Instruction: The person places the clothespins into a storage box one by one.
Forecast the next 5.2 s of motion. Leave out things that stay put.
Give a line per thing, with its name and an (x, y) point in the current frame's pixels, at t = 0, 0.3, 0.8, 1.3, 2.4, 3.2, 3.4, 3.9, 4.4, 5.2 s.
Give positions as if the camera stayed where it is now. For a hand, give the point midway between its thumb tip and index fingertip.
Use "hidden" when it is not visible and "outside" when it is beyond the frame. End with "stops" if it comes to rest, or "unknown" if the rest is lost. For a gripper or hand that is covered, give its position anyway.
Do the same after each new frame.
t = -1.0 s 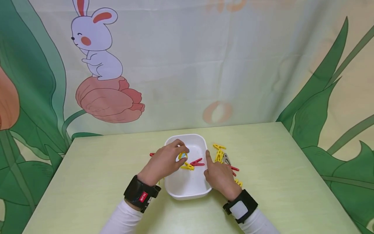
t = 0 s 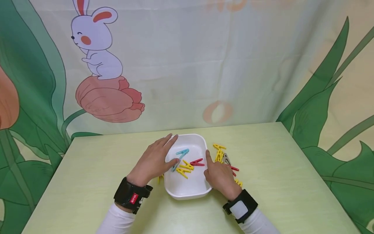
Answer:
gray clothespin: hidden hidden hidden (156, 163) (159, 168) (155, 165) (154, 161) (157, 149) (169, 148) (188, 159)
left hand: (175, 145) (164, 145) (161, 149) (161, 153) (162, 167) (161, 160) (160, 157) (160, 150) (171, 149) (188, 156)

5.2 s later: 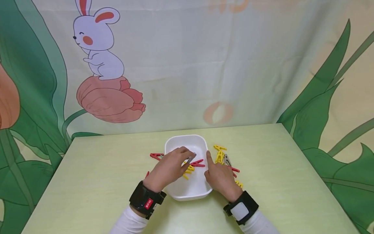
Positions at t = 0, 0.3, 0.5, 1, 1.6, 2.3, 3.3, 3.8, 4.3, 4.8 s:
gray clothespin: (189, 160) (192, 165) (200, 187) stops
red clothespin: (147, 175) (147, 175) (147, 175) hidden hidden hidden (148, 182) (148, 171) (152, 156) (168, 149)
left hand: (189, 157) (191, 157) (191, 159) (173, 154) (163, 168) (160, 179) (152, 178) (151, 171) (155, 157) (168, 152)

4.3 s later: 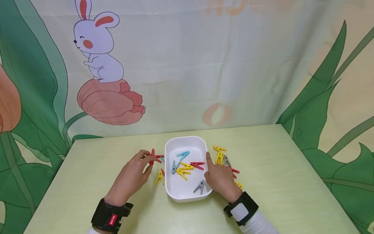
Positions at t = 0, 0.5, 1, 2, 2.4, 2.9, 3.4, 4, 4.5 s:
red clothespin: (152, 157) (168, 150) (181, 150) (183, 169) stops
left hand: (155, 159) (168, 153) (178, 154) (179, 157) (162, 153) (158, 163) (159, 173) (158, 172) (156, 176)

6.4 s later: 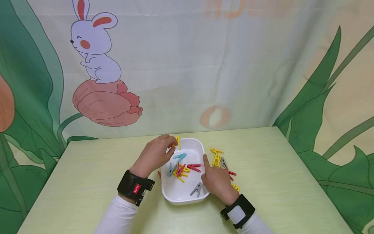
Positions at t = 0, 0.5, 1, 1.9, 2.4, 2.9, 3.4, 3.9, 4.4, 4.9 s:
yellow clothespin: (177, 143) (190, 160) stops
red clothespin: (154, 160) (154, 160) (154, 160) (154, 160) hidden hidden hidden (151, 162) (147, 159) (154, 150)
light blue clothespin: (159, 162) (159, 162) (159, 162) (159, 162) (159, 165) (158, 167) stops
left hand: (174, 145) (182, 151) (168, 145) (160, 158) (162, 161) (159, 163) (156, 165) (155, 161) (154, 156) (161, 147)

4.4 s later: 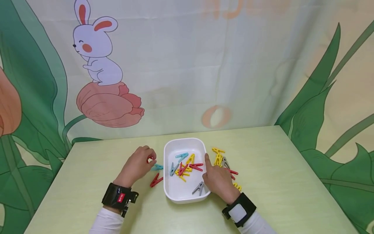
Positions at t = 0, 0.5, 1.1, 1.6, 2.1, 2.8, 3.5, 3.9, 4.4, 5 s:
red clothespin: (148, 159) (155, 150) (172, 147) (186, 149) (181, 158) stops
left hand: (156, 156) (162, 147) (175, 146) (186, 148) (187, 151) (164, 159) (161, 172) (164, 180) (162, 178) (156, 174)

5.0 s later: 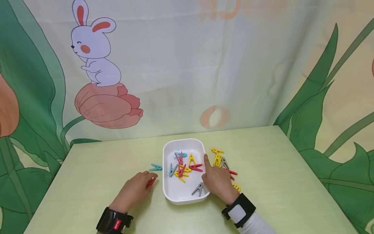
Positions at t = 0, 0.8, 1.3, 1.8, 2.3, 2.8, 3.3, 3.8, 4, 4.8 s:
red clothespin: (150, 182) (147, 162) (163, 153) (175, 148) (181, 145) (189, 153) stops
left hand: (155, 175) (152, 156) (166, 150) (177, 145) (183, 142) (185, 146) (169, 142) (157, 154) (158, 159) (159, 168)

